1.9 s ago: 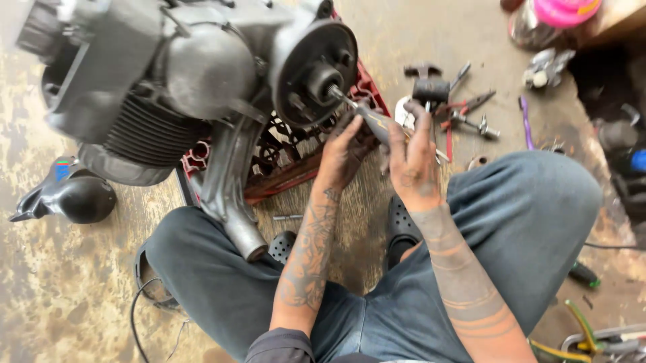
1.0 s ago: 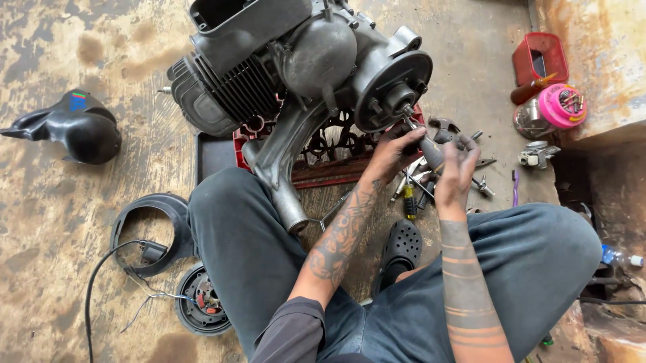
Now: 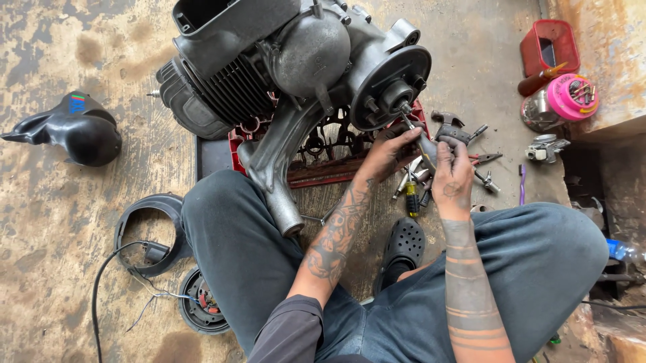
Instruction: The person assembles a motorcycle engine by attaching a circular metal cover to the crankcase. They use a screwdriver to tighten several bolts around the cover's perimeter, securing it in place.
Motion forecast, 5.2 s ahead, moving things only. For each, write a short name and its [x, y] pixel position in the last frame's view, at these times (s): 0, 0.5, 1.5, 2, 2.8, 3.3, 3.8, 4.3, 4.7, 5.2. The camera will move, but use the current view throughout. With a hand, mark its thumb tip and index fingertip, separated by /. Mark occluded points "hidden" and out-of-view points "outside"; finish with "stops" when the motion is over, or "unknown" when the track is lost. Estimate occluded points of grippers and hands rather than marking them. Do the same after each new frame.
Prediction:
black and orange screwdriver: [425, 147] [430, 145] [420, 148] [423, 148] [425, 147] [428, 143] [415, 153] [426, 140] [442, 118] [407, 119]
grey metal scooter engine: [293, 73] [293, 73] [293, 73] [293, 73] [293, 73] [293, 73] [293, 73] [293, 73] [272, 81] [276, 90]
left hand: [417, 131]/[417, 131] [416, 134]/[416, 132] [403, 129]/[404, 126] [413, 130]/[415, 126] [417, 130]/[416, 127] [413, 127]/[413, 126] [412, 124]/[402, 128] [335, 131]/[324, 126] [338, 139]/[338, 130] [337, 149]/[340, 141]
right hand: [449, 141]/[447, 137] [451, 143]/[446, 144] [407, 160]/[423, 133] [433, 142]/[428, 137] [439, 140]/[433, 138] [419, 149]/[427, 136] [429, 141]/[419, 138] [428, 150]/[424, 138] [433, 118]/[466, 111] [394, 115]/[423, 109]

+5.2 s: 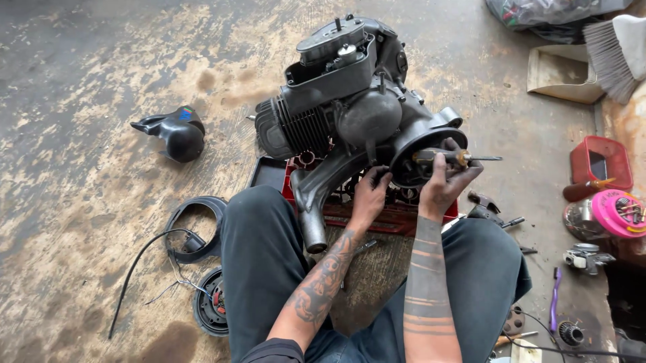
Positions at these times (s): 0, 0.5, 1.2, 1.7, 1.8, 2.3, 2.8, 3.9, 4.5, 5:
black and orange screwdriver: [450, 158] [454, 158] [479, 182] [447, 175] [434, 181] [416, 172] [432, 180] [451, 159] [433, 162] [435, 163]
grey metal scooter engine: [353, 116] [359, 113] [357, 115] [374, 98] [370, 97] [361, 101] [367, 103] stops
left hand: [387, 172]/[389, 169] [413, 212]/[401, 189] [282, 122]/[272, 76] [327, 108]/[310, 71] [323, 107]/[303, 70] [288, 128]/[263, 99] [298, 136]/[272, 101] [303, 137]/[271, 100] stops
right hand: [441, 153]/[465, 153] [450, 154]/[470, 147] [500, 181]/[487, 172] [424, 181]/[437, 165] [422, 183]/[422, 179] [404, 187]/[418, 173] [417, 183]/[429, 178] [443, 168]/[441, 167] [434, 167]/[419, 166] [425, 170]/[419, 166]

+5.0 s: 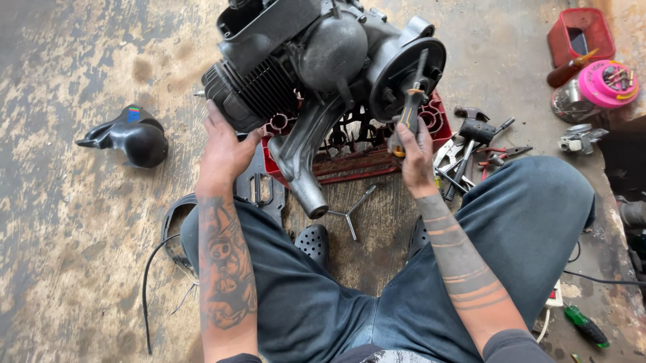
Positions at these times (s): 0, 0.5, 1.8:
black and orange screwdriver: [410, 111] [405, 98] [406, 114]
right hand: [401, 123]/[394, 119] [399, 116]/[414, 103] [403, 121]/[390, 118]

